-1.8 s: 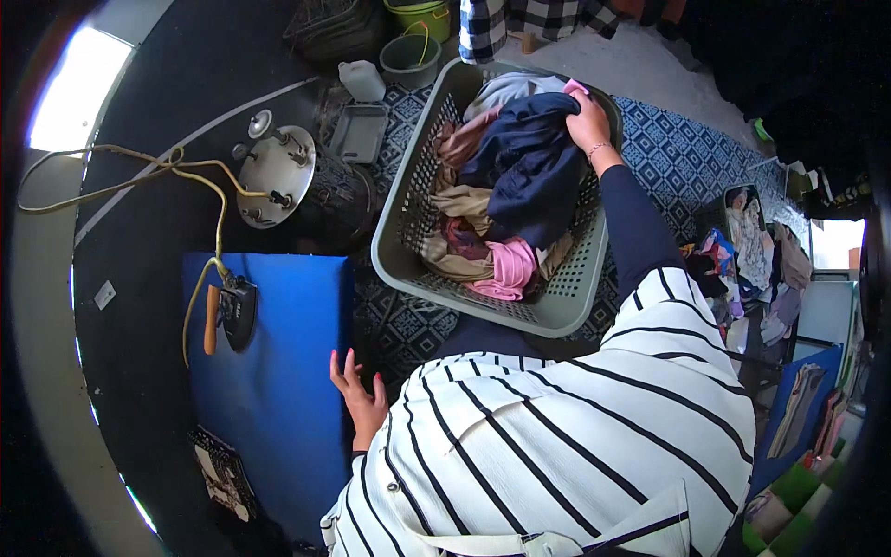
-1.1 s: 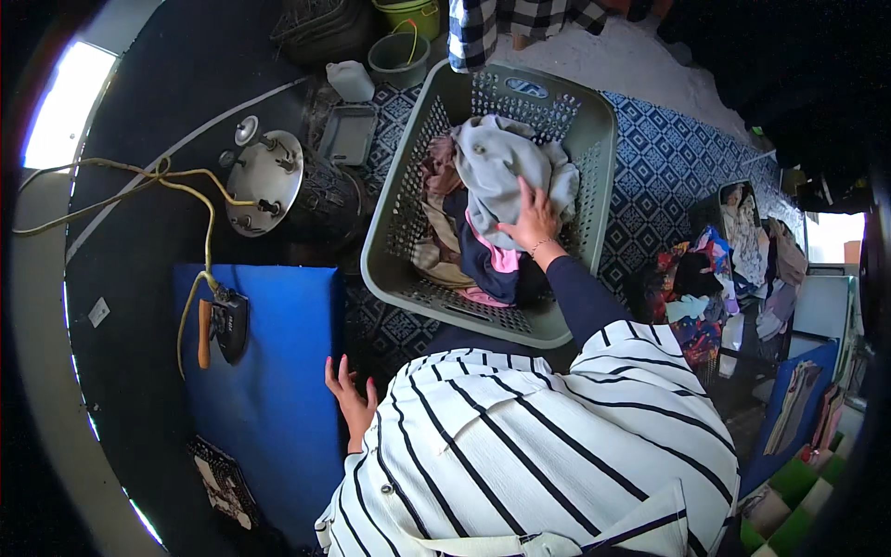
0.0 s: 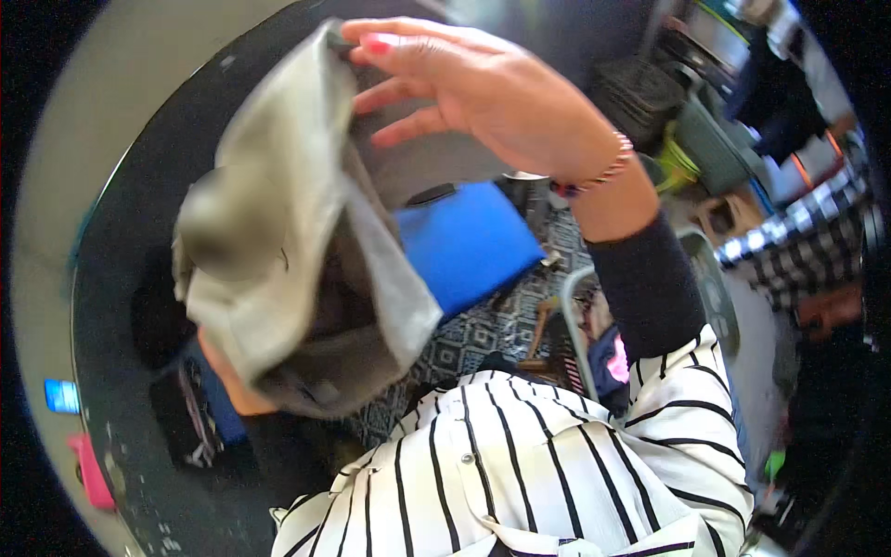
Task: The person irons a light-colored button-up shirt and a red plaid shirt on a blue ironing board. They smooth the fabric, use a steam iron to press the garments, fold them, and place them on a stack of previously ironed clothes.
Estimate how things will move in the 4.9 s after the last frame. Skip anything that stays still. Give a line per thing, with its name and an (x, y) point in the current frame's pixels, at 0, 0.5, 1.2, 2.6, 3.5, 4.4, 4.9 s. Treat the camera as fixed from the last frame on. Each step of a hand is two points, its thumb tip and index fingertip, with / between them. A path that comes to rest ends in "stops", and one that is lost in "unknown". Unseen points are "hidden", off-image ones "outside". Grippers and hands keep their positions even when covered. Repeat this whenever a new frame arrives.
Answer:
light grey button-up shirt: (299, 237) (279, 313) (238, 243) (323, 309) (349, 308) (236, 305) (159, 373)
left hand: (198, 309)/(210, 279) (242, 410)/(228, 401) (139, 293)/(135, 279) (232, 349)/(238, 347) (312, 405)/(315, 411) (169, 432)/(165, 425) (194, 461)/(185, 456)
right hand: (384, 43)/(346, 45) (333, 347)/(321, 325) (326, 132)/(312, 122) (382, 247)/(392, 237) (454, 287)/(464, 286) (181, 179)/(178, 164) (158, 237)/(158, 241)

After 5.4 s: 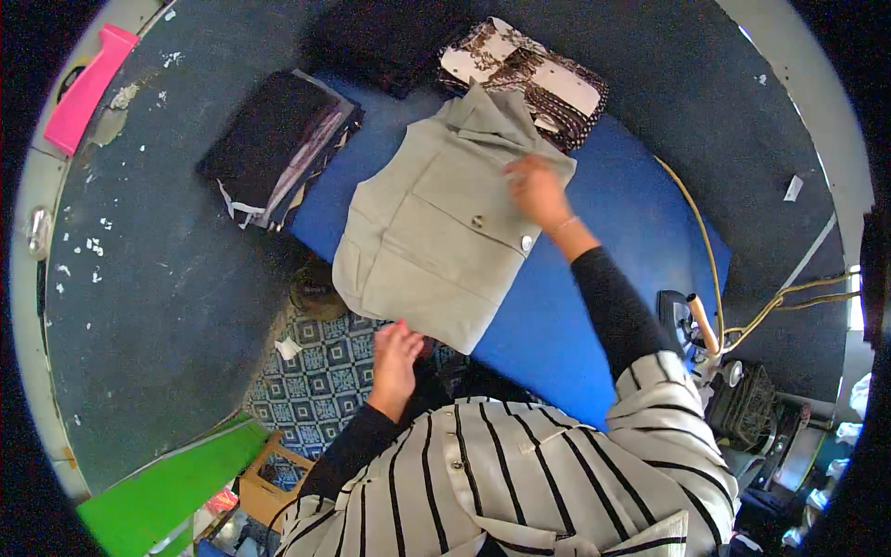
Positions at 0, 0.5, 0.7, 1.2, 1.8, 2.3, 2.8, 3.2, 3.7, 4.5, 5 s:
light grey button-up shirt: (439, 223) (442, 219) (450, 213) (515, 258) (522, 254) (522, 253) (481, 247) (475, 241) (483, 243) (489, 253) (489, 253)
steam iron with wooden handle: (682, 323) (682, 323) (682, 323) (682, 323) (682, 323) (680, 326) (615, 311) (403, 237) (455, 291) (520, 230) (461, 150)
left hand: (406, 328)/(402, 324) (440, 314)/(414, 283) (490, 322)/(488, 292) (528, 388)/(562, 382) (527, 404)/(568, 385) (483, 297)/(481, 262) (338, 282)/(339, 268) (356, 296)/(364, 289) (347, 299)/(354, 295) (417, 255)/(398, 215) (415, 247)/(398, 203)
right hand: (517, 182)/(509, 173) (409, 197)/(433, 189) (444, 182)/(461, 178) (617, 306)/(608, 307) (637, 226)/(647, 217) (685, 328)/(697, 298) (641, 308)/(645, 292) (422, 225)/(428, 214) (479, 281)/(482, 277) (537, 221)/(543, 215) (473, 136)/(484, 135)

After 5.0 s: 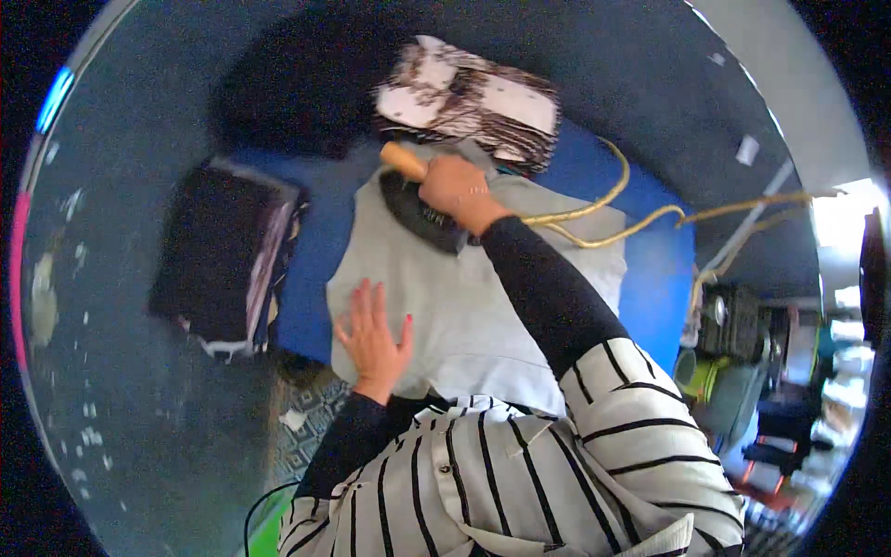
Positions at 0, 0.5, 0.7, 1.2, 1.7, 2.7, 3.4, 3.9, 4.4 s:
light grey button-up shirt: (459, 285) (459, 285) (459, 285) (459, 285) (465, 276) (476, 252) (479, 253) (472, 253) (472, 253)
steam iron with wooden handle: (422, 203) (616, 237) (581, 274) (635, 313) (648, 304) (648, 304) (648, 304) (646, 303) (640, 299)
left hand: (408, 321)/(376, 284) (392, 317)/(371, 273) (387, 316)/(367, 275) (316, 340)/(290, 332) (341, 402)/(344, 392) (330, 288)/(321, 295) (333, 290)/(325, 279) (371, 301)/(351, 276) (341, 290)/(322, 297)
right hand: (433, 187)/(441, 180) (630, 233)/(637, 238) (606, 275)/(612, 279) (651, 308)/(658, 312) (557, 413)/(559, 399) (597, 324)/(604, 308) (588, 333)/(589, 316) (657, 296)/(667, 284) (658, 291)/(653, 262)

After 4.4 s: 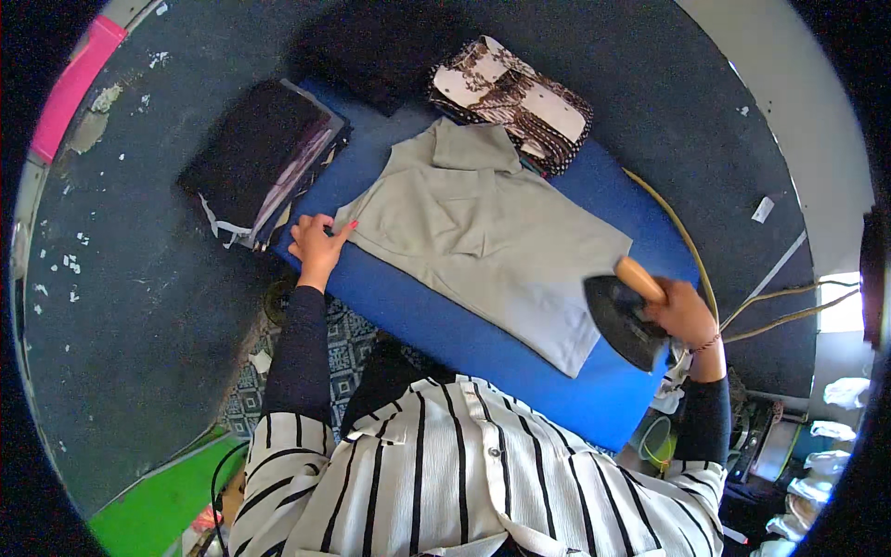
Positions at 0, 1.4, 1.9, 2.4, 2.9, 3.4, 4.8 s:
steam iron with wooden handle: (626, 316) (463, 254) (564, 331) (551, 247) (599, 268) (598, 265) (551, 220)
left hand: (350, 227)/(331, 228) (344, 232)/(329, 232) (334, 231)/(320, 231) (458, 194)/(466, 178) (426, 200)/(435, 190) (411, 238)/(425, 210) (338, 215)/(319, 191)
right hand: (645, 308)/(646, 281) (493, 243)/(494, 235) (583, 337)/(588, 329) (577, 246)/(580, 242) (615, 267)/(625, 269) (614, 263)/(625, 267) (562, 217)/(567, 221)

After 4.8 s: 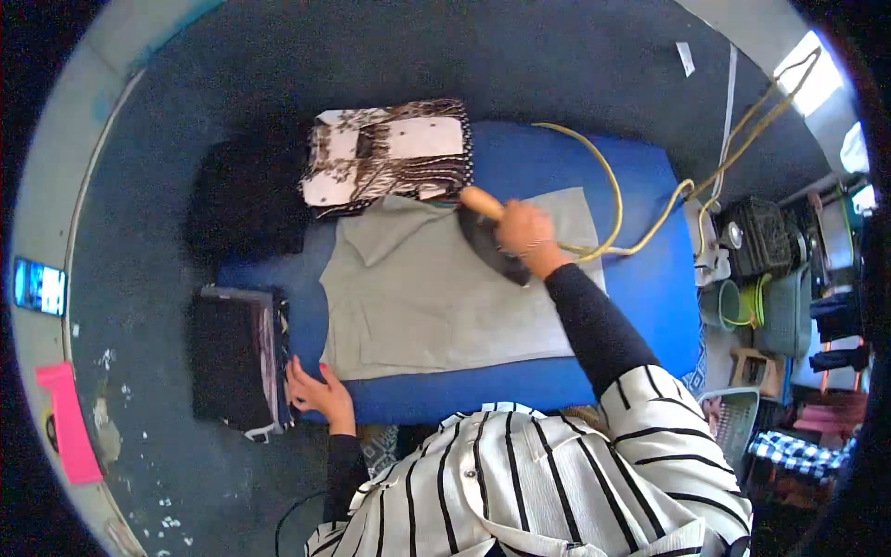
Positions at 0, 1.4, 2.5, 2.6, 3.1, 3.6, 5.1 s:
light grey button-up shirt: (452, 292) (462, 318) stops
steam iron with wooden handle: (493, 240) (632, 212) (624, 208) (631, 211) (625, 212) (370, 299) (603, 263)
left hand: (326, 359)/(297, 352) (389, 369)/(384, 368) (365, 285)/(343, 267) (385, 299)/(360, 274) (436, 379)/(418, 344) (440, 383)/(436, 365) (372, 290)/(357, 260)
right hand: (503, 222)/(510, 220) (597, 292)/(593, 286) (628, 204)/(639, 186) (646, 204)/(654, 182) (634, 194)/(634, 197) (394, 276)/(403, 263) (610, 249)/(623, 219)

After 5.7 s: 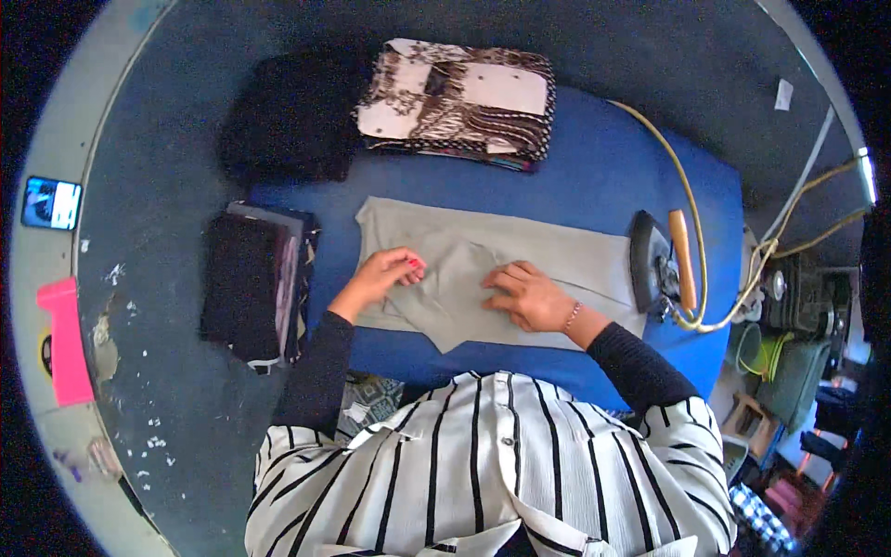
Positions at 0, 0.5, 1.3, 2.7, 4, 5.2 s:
light grey button-up shirt: (494, 276) (489, 280) (490, 275) (490, 275) (500, 273) (439, 273)
steam iron with wooden handle: (659, 265) (659, 265) (659, 265) (461, 265) (699, 268) (699, 268)
left hand: (413, 265)/(422, 268) (408, 245)/(426, 263) (396, 279)/(381, 274) (356, 318)/(328, 307) (471, 294)/(459, 252) (379, 246)/(369, 213)
right hand: (507, 311)/(495, 303) (497, 287)/(494, 282) (650, 237)/(677, 205) (492, 243)/(496, 229) (631, 295)/(635, 282) (479, 256)/(479, 223)

